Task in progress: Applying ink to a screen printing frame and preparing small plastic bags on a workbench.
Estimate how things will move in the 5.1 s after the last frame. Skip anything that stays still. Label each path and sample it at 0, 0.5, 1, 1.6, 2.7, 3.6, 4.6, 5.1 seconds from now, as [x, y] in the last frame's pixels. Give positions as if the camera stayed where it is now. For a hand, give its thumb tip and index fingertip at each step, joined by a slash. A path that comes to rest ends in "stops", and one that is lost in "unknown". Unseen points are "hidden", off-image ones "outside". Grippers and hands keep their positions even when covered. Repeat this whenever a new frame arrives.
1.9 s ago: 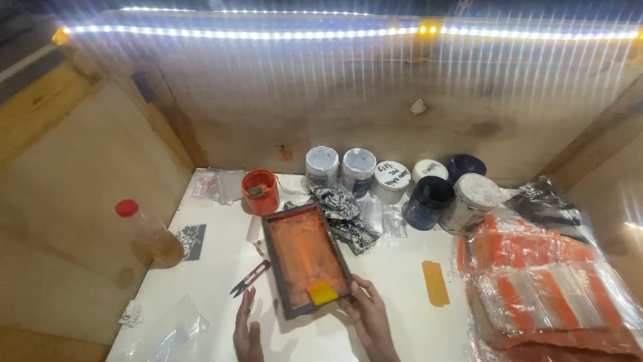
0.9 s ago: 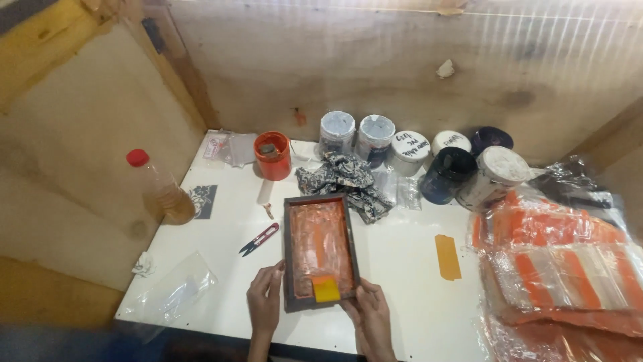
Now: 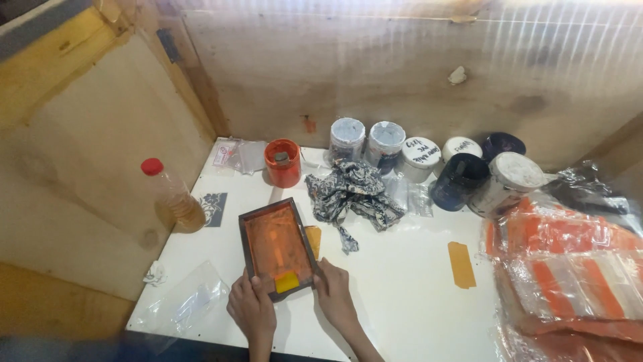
black and white patterned rag: [352, 196] [352, 196] [352, 196] [352, 196] [352, 196] [353, 196] [370, 212] [368, 211]
strip of small clear plastic bags: [398, 192] [398, 191] [399, 193] [375, 263] [390, 272] [384, 268] [388, 270] [388, 272]
left hand: [253, 279]/[247, 271] [250, 278]/[235, 269] [244, 282]/[241, 274] [356, 286]/[366, 265] [391, 299]/[378, 269] [418, 294]/[407, 265] stops
right hand: [318, 273]/[312, 278] [398, 194]/[397, 187] [403, 195]/[400, 187] [391, 298]/[372, 283] [463, 294]/[453, 286] [385, 223]/[389, 205] [412, 243]/[410, 235] [423, 237]/[412, 237]

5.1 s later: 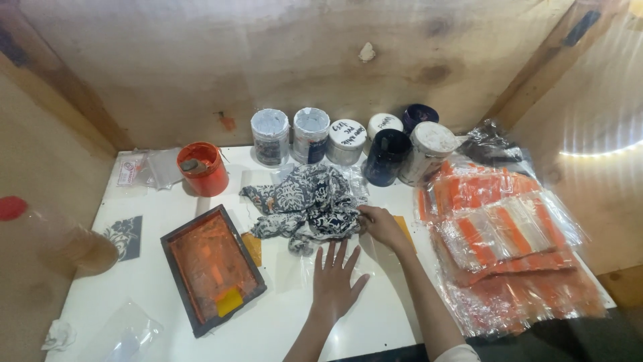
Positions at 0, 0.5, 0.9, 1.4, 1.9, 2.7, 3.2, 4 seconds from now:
black and white patterned rag: [306, 204] [308, 204] [310, 205] [280, 199] [268, 192] stops
right hand: [364, 218]/[355, 220] [369, 232]/[359, 230] [350, 245]/[348, 239] [265, 237]/[285, 244] [339, 234]/[343, 224] [374, 251]/[379, 232] stops

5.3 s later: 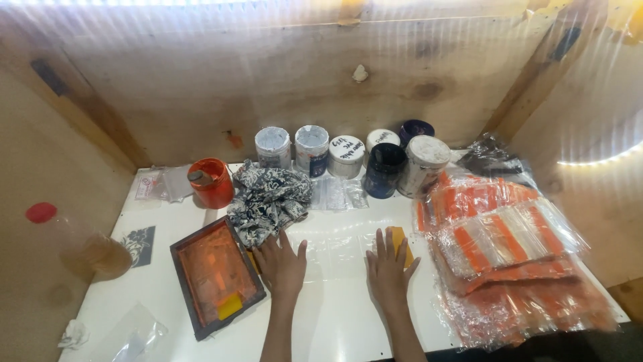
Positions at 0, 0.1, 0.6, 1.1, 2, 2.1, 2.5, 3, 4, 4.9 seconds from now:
wooden screen printing frame with orange mesh: [217, 277] [217, 277] [217, 277] [219, 273] [262, 279] [277, 279] [290, 280] [277, 264] stops
small yellow squeegee: [229, 307] [229, 307] [229, 307] [230, 305] [271, 320] [281, 322] [288, 318] [273, 299] stops
black and white patterned rag: [269, 200] [269, 200] [270, 193] [267, 193] [267, 193] [267, 193] [267, 193] [267, 193] [267, 193] [271, 187]
left hand: [303, 240]/[280, 230] [302, 234]/[279, 224] [302, 210]/[281, 199] [198, 275]/[181, 290] [230, 299]/[232, 306] [243, 296]/[246, 305] [255, 288]/[259, 295] [243, 271]/[247, 277] [244, 272]/[248, 278] [284, 206]/[253, 203]
right hand: [370, 254]/[380, 231] [371, 252]/[380, 231] [369, 254]/[376, 235] [335, 268]/[340, 247] [303, 323]/[310, 299] [314, 329]/[319, 305] [319, 329]/[324, 310] [303, 311]/[310, 290] stops

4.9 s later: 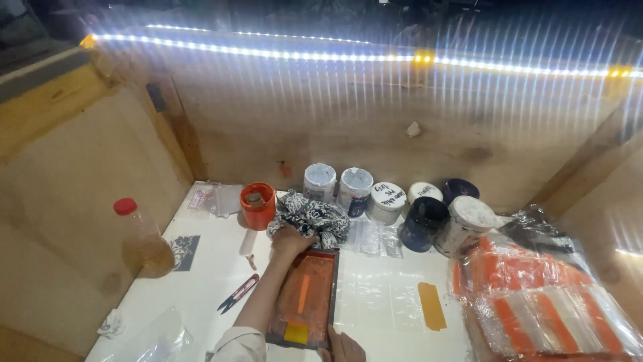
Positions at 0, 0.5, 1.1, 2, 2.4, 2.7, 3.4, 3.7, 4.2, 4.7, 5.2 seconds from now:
left hand: [320, 239]/[290, 230] [307, 226]/[293, 218] [270, 344]/[283, 270] [269, 351]/[279, 285] [265, 351]/[277, 289] [263, 344]/[284, 278] [262, 343]/[281, 270] [261, 344]/[279, 270] [261, 346]/[280, 271] [262, 348]/[280, 272] [262, 343]/[280, 271]

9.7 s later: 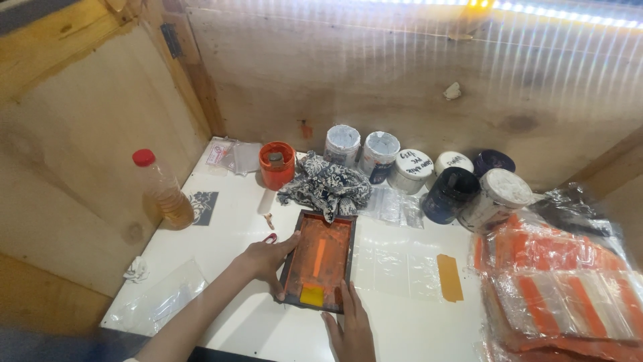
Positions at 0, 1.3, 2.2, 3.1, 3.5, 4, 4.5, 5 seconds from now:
small yellow squeegee: [312, 296] [312, 296] [312, 296] [312, 296] [312, 296] [306, 296] [317, 254] [317, 257]
left hand: [282, 301]/[300, 235] [281, 302]/[298, 234] [278, 304]/[291, 232] [279, 301]/[291, 238] [280, 296]/[291, 242] [283, 295]/[293, 244] [270, 275]/[295, 249] [277, 276]/[290, 252]
right hand: [324, 316]/[344, 282] [330, 316]/[345, 281] [330, 315]/[344, 282] [321, 316]/[337, 283] [295, 314]/[302, 299] [305, 304]/[302, 293] [326, 252]/[322, 247] [315, 257]/[317, 247]

